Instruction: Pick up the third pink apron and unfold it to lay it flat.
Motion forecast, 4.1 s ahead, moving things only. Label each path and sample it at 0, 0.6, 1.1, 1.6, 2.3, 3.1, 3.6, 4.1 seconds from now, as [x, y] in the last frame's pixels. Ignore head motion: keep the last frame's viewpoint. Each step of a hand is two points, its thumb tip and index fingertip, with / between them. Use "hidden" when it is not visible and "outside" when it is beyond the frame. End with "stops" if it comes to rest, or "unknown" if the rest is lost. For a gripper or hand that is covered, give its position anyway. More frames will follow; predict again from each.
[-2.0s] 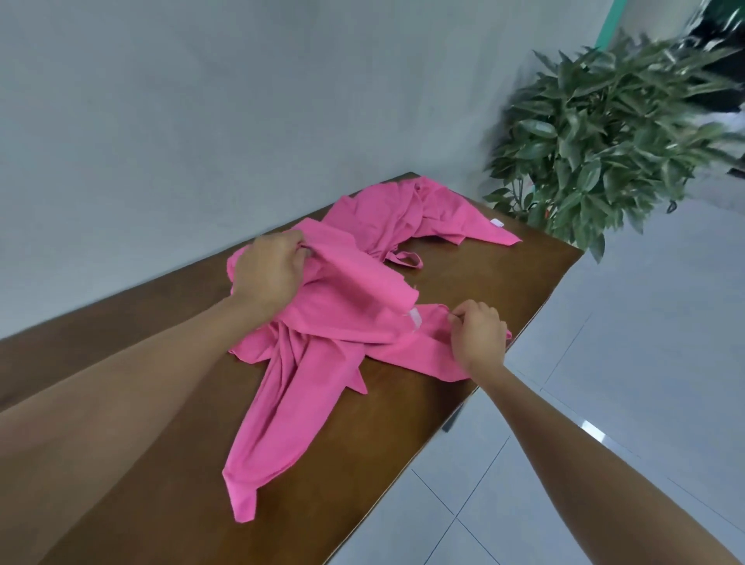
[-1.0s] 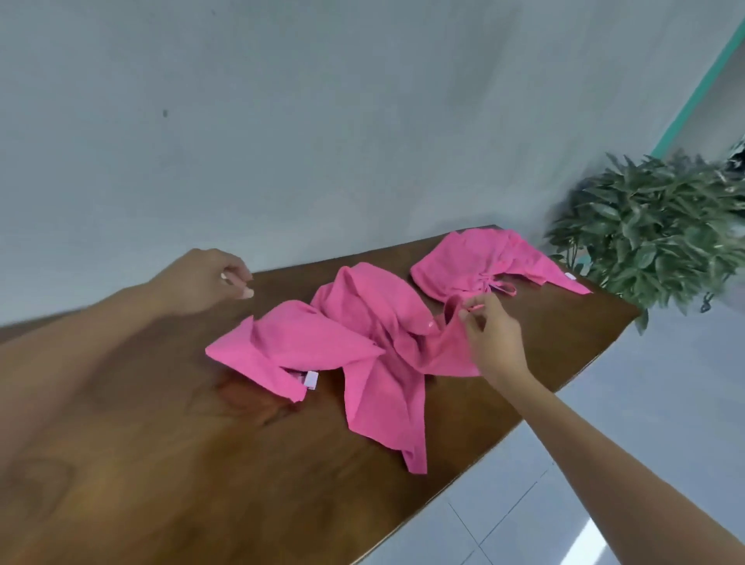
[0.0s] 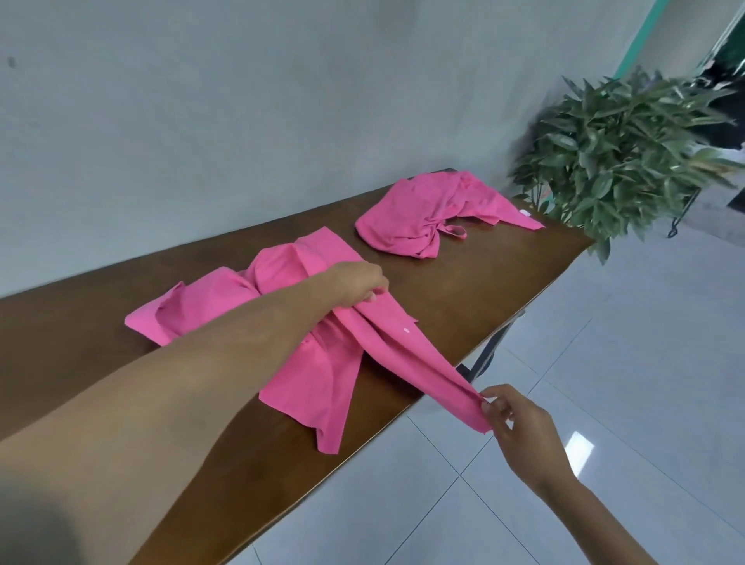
pink apron: [332, 338] [346, 332] [325, 334] [298, 346] [266, 393] outside outside hidden
left hand: [368, 295]/[372, 294] [385, 273]/[377, 268] [346, 288]/[325, 270] [331, 303]/[302, 275] [239, 316]/[225, 308] outside unknown
right hand: [485, 405]/[477, 398] [424, 333]/[427, 319] [395, 325]/[396, 333] [455, 447]/[446, 463] [424, 540]/[419, 561] outside outside outside

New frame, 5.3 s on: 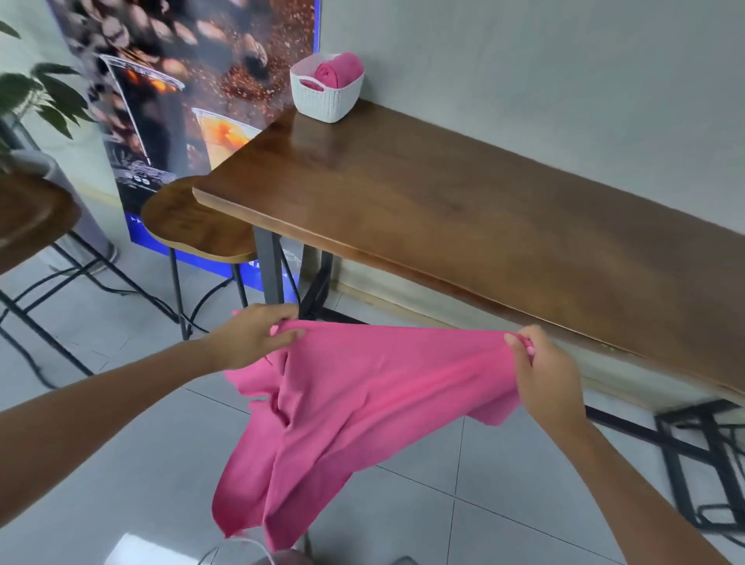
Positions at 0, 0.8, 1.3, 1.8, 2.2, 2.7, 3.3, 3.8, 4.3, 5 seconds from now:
pink apron: [355, 402] [544, 404] [605, 399] [600, 349] [575, 315] [552, 309] [563, 289] [575, 264] [577, 259] [591, 259]
left hand: [299, 332]/[274, 333] [449, 310]/[413, 323] [458, 273]/[454, 279] [462, 232]/[460, 235] [488, 219]/[481, 220] [497, 221]/[488, 218] [509, 196]/[502, 191] [526, 173]/[516, 170] [528, 156]/[505, 152] [548, 167]/[529, 159]
right hand: [512, 337]/[512, 349] [726, 370]/[722, 386] outside outside [721, 302]/[720, 309] [684, 292]/[689, 299] [677, 258]/[684, 263] [670, 223]/[678, 228] [662, 200]/[684, 212] [664, 203]/[683, 206]

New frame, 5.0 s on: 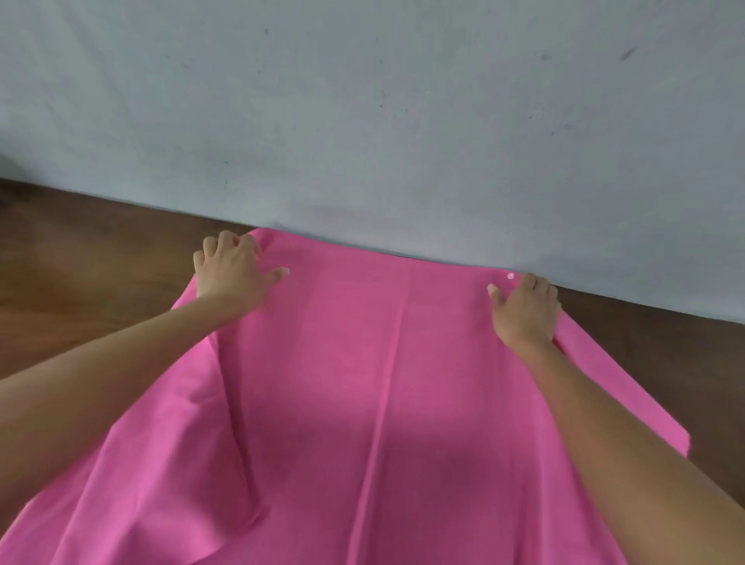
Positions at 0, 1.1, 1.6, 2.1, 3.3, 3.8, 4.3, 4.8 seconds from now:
pink apron: [378, 419] [356, 501] [311, 564] outside outside outside outside outside
left hand: [286, 268]/[256, 257] [133, 520]/[128, 528] outside outside outside outside outside outside
right hand: [495, 287]/[527, 285] [256, 518]/[292, 460] [269, 531]/[295, 485] [266, 539]/[290, 490] outside/[242, 536] outside/[248, 561] outside/[261, 560] outside/[206, 556]

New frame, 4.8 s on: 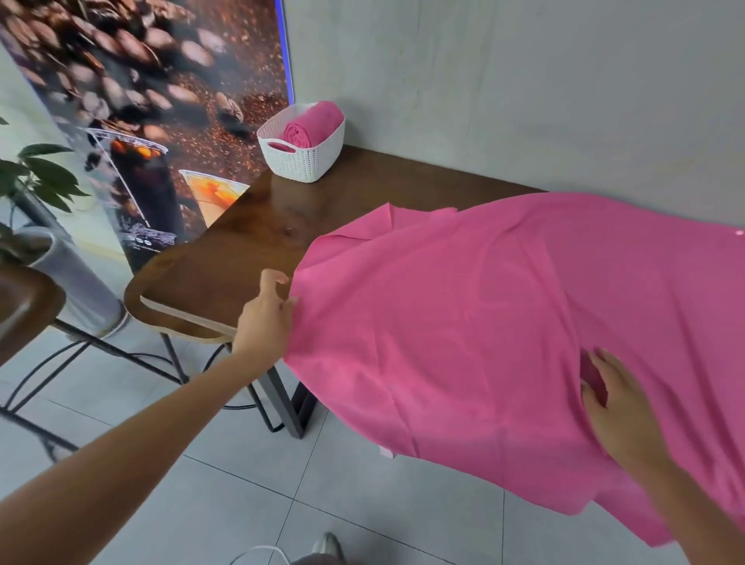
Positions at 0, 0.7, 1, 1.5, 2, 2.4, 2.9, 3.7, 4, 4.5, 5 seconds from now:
pink apron: [536, 355] [530, 354] [555, 361] [585, 368] [576, 356] [535, 335] [504, 297] [503, 284] [507, 279] [501, 278] [501, 279]
left hand: [287, 300]/[284, 286] [369, 314]/[348, 296] [394, 327]/[371, 289] [393, 306]/[377, 269] [374, 299]/[344, 271] [389, 244]/[367, 222] [400, 239]/[398, 231] [416, 214]/[398, 217] [390, 188]/[375, 178] [414, 203]/[408, 186] [414, 184]/[405, 169]
right hand: [586, 390]/[593, 357] [566, 389]/[584, 355] [598, 378]/[610, 358] [628, 402]/[641, 375] [576, 351]/[583, 328] [519, 286]/[528, 264] [488, 228]/[477, 200] [492, 222]/[491, 215] [509, 206]/[501, 206] [523, 204]/[521, 210] [567, 231]/[583, 226]

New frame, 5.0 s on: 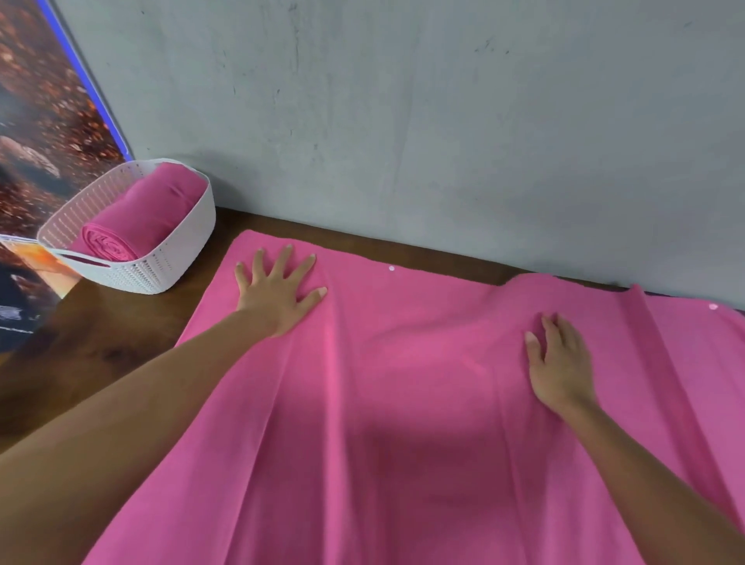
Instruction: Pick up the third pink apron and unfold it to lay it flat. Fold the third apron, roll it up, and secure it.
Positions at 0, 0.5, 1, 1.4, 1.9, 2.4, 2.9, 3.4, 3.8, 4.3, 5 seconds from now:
pink apron: [454, 419] [456, 409] [454, 398] [453, 428] [448, 480] [489, 513] [571, 549] outside outside [597, 490] [602, 438]
left hand: [324, 286]/[312, 252] [326, 272]/[309, 242] [332, 257]/[311, 228] [338, 337]/[327, 293] [331, 392]/[329, 338] outside/[532, 478] outside outside outside [673, 408]/[643, 360] [654, 350]/[624, 310]
right hand: [533, 336]/[549, 319] [532, 317]/[555, 299] [532, 305]/[557, 290] [527, 340]/[553, 318] [530, 415]/[550, 381] outside outside outside outside outside outside

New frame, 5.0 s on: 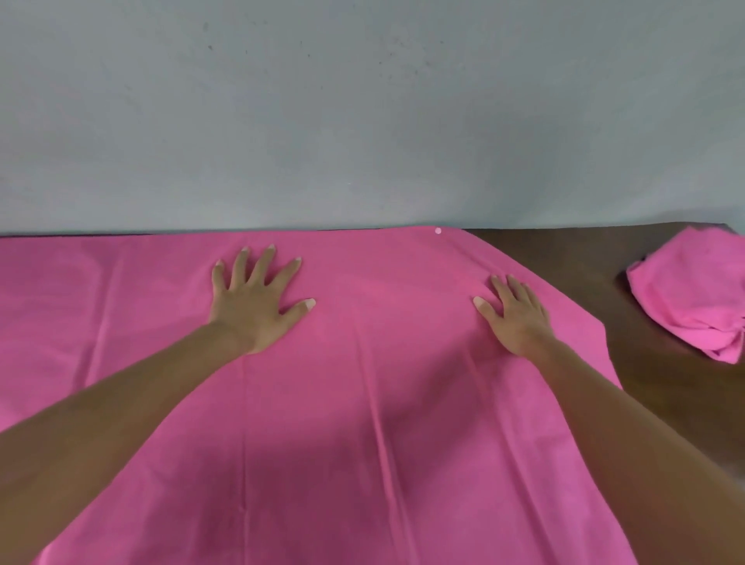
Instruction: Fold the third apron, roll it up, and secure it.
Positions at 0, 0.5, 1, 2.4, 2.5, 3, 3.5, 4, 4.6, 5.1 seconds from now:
pink apron: [291, 408] [313, 415] [396, 422] [427, 403] [432, 398] [409, 395] [417, 392] [417, 387] [417, 385] [403, 386]
left hand: [311, 296]/[297, 256] [397, 334]/[381, 285] [508, 352]/[470, 306] [498, 346]/[468, 306] stops
right hand: [478, 299]/[495, 277] [568, 307]/[578, 296] [584, 319]/[592, 336] [564, 277]/[566, 261] [580, 263]/[567, 239] [556, 258]/[554, 245] [537, 252]/[531, 237] [538, 235]/[537, 235] [545, 248]/[540, 234] [545, 248]/[541, 233]

